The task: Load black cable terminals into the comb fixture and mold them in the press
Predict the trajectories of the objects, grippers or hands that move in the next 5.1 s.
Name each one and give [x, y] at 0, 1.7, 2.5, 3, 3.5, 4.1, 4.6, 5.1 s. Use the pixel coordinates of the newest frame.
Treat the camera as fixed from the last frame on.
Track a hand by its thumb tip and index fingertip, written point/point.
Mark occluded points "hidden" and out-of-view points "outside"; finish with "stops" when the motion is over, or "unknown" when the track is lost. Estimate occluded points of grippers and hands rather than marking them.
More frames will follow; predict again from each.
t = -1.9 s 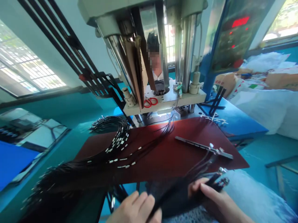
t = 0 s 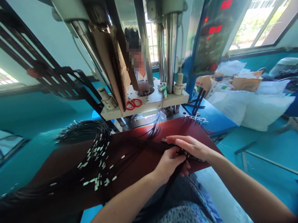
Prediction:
metal comb fixture bar: [184, 149] hidden [177, 137] [175, 137] [182, 136] [177, 138] [178, 135] [173, 138]
small bunch of black cables: [176, 168] [164, 164] [170, 163] [169, 165] [164, 161] [168, 167] [164, 164] [163, 164]
left hand: [188, 157]/[186, 157] [175, 143]/[171, 145] [186, 153]/[181, 156] [184, 154]/[180, 157] [176, 144]/[174, 146] [185, 151]/[180, 157] [176, 143]/[174, 146] [180, 150]/[176, 154]

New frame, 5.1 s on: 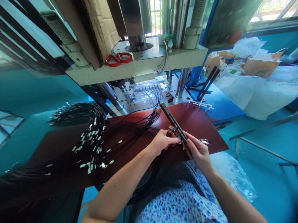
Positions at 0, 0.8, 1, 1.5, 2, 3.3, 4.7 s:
small bunch of black cables: [163, 152] [162, 151] [161, 151] [162, 151] [162, 150] [160, 147] [159, 144]

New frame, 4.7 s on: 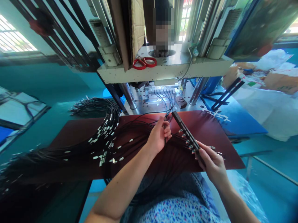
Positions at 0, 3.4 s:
metal comb fixture bar: [188, 136] [202, 155]
small bunch of black cables: [170, 150] [180, 162]
small bunch of black cables: [168, 108] [184, 129]
left hand: [166, 116]/[168, 125] [195, 127]/[193, 134]

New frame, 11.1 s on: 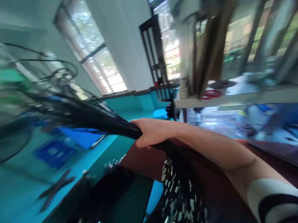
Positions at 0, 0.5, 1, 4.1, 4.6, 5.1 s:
small bunch of black cables: hidden hidden hidden [270, 194] [250, 147] [241, 139]

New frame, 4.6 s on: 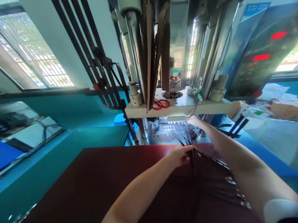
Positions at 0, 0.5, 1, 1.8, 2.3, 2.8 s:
small bunch of black cables: [190, 151] [185, 143] stops
left hand: [193, 147]/[196, 150] [184, 134]/[186, 136] [170, 129]/[169, 128] [178, 128]/[178, 123] [179, 127]/[179, 122] [169, 129]/[169, 122]

